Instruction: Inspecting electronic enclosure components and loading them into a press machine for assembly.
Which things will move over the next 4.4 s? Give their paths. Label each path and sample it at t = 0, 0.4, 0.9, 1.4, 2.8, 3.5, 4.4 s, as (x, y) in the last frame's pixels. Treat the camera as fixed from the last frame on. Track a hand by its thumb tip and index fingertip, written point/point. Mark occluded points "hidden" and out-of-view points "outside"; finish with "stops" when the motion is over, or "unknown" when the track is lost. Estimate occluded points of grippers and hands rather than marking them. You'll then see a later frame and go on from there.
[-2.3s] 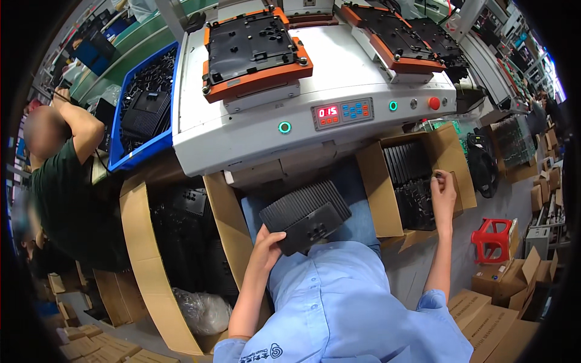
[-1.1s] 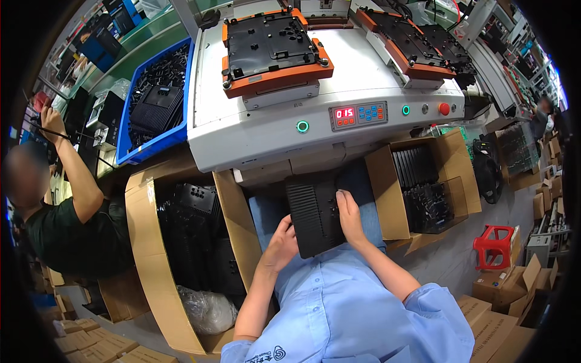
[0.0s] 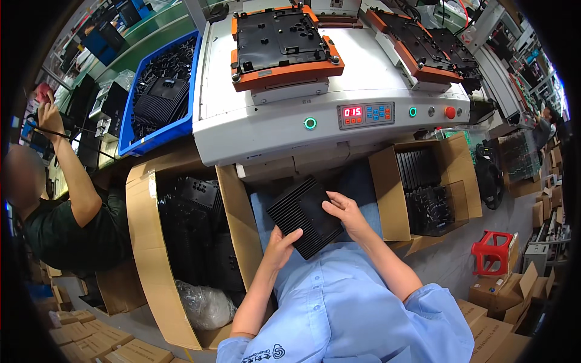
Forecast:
black ribbed enclosure cover: (305, 217) (276, 230) (139, 114) (160, 100) stops
black ribbed enclosure cover: hidden hidden hidden hidden (190, 214) (200, 227) (317, 229)
left hand: (300, 230)/(296, 213) (259, 241)/(248, 223) (129, 133)/(126, 129) (151, 145)/(145, 138) (187, 230)/(174, 230) (172, 261)/(170, 252) (291, 215)/(297, 211)
right hand: (325, 204)/(318, 193) (325, 215)/(317, 206) (326, 240)/(323, 234) (329, 234)/(326, 230) (430, 209)/(431, 200) (452, 189)/(454, 192) (329, 208)/(330, 203)

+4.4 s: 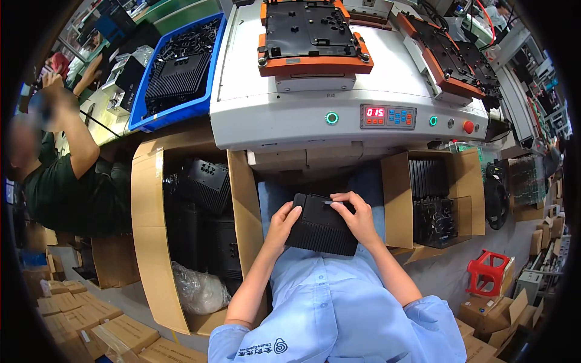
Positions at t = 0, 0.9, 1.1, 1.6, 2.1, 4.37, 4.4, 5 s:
black ribbed enclosure cover: (322, 225) (321, 224) (322, 224) (291, 214) (167, 125) (175, 76) stops
black ribbed enclosure cover: hidden hidden hidden hidden hidden (205, 202) (215, 203) (327, 206)
left hand: (298, 208)/(304, 205) (302, 216)/(305, 208) (304, 216)/(306, 207) (291, 231)/(280, 212) (154, 145)/(156, 134) (212, 231)/(201, 217) (221, 234)/(210, 217) (316, 243)/(317, 223)
right hand: (337, 205)/(339, 200) (338, 212)/(337, 202) (337, 212)/(337, 204) (329, 215)/(330, 205) (346, 220)/(343, 216) (440, 202)/(450, 200) (440, 201)/(450, 199) (460, 201)/(461, 201)

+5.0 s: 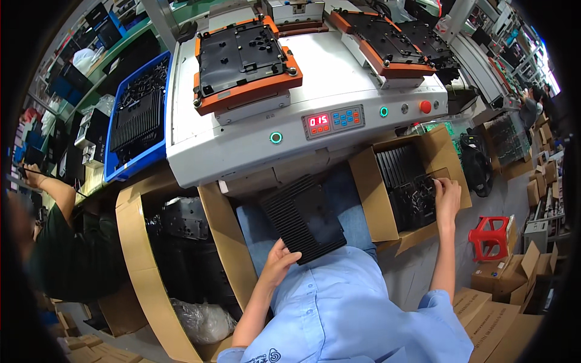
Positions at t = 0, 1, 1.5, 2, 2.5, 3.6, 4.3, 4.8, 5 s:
black ribbed enclosure cover: (302, 219) (283, 213) (313, 213) (300, 218) (137, 187) (135, 121) stops
black ribbed enclosure cover: hidden hidden hidden hidden hidden hidden hidden (164, 218) (183, 251)
left hand: (299, 255)/(297, 236) (303, 250)/(299, 243) (313, 248)/(313, 236) (297, 250)/(297, 244) (152, 213)/(149, 201) (172, 213)/(176, 213) (211, 227)/(194, 220) (179, 235)/(167, 232) (203, 275)/(185, 267)
right hand: (437, 181)/(439, 181) (318, 203)/(320, 199) (329, 198)/(330, 190) (322, 204)/(319, 196) (336, 220)/(334, 218) (335, 219)/(332, 218) (333, 218)/(330, 216) (333, 219)/(331, 216) (317, 233)/(315, 212)

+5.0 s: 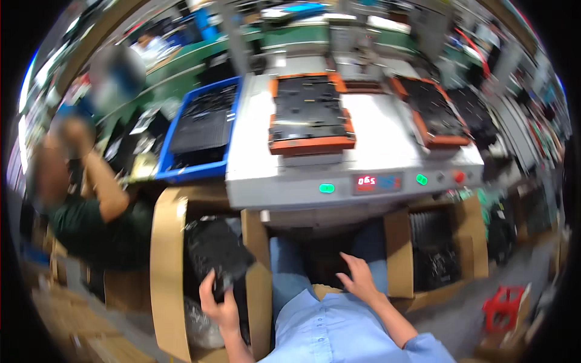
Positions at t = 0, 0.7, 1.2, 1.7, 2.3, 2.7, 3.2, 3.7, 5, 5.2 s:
black ribbed enclosure cover: (221, 254) (350, 251) (316, 247) (320, 254) (323, 254) (324, 252) (333, 257) (330, 254) (198, 131) (216, 118)
left hand: (231, 280)/(218, 268) (313, 256)/(312, 238) (304, 256)/(308, 243) (309, 258)/(309, 242) (317, 260)/(319, 250) (323, 261)/(324, 252) (331, 266)/(333, 259) (327, 262)/(329, 255) (197, 139)/(186, 137) (221, 123)/(208, 123)
right hand: (343, 275)/(347, 256) (365, 260)/(365, 252) (411, 250)/(410, 247) (443, 257)/(448, 254) (389, 252)/(390, 242) (352, 248)/(355, 240) (355, 253)/(358, 248) (353, 249)/(359, 239) (356, 271)/(355, 270) (356, 271)/(355, 269)

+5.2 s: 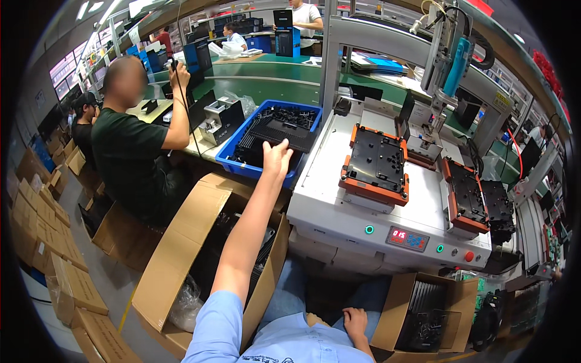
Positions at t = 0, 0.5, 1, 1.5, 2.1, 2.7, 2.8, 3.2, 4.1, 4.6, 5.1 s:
left hand: (285, 139)/(272, 134) (275, 168)/(269, 162) (322, 332)/(336, 332) (319, 315)/(334, 313) (314, 318)/(333, 317) (313, 317)/(334, 318) (312, 315)/(334, 315) (316, 315)/(338, 314) (319, 315)/(345, 310) (320, 316)/(345, 311) (321, 293)/(338, 282)
right hand: (346, 313)/(345, 312) (345, 311)/(345, 310) (313, 302)/(304, 306) (313, 300)/(304, 298) (310, 302)/(302, 298) (309, 301)/(299, 298) (310, 302)/(300, 299) (314, 306)/(304, 301) (317, 305)/(312, 299) (318, 305)/(312, 299) (369, 258)/(369, 253)

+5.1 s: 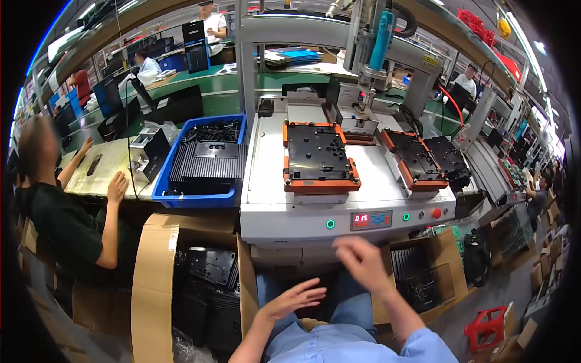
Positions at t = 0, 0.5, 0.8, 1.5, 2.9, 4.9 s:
black enclosure plate with studs: (415, 157) (415, 157) (415, 157) (415, 157) (411, 157) (322, 145)
left hand: (307, 300)/(318, 282) (309, 292)/(316, 279) (308, 289)/(315, 276) (305, 289)/(310, 276) (304, 288)/(308, 279) (311, 289)/(315, 280)
right hand: (341, 252)/(339, 247) (355, 168)/(354, 154) (350, 135)/(350, 133) (376, 129)/(377, 126) (416, 138)/(423, 140) (338, 139)/(342, 149)

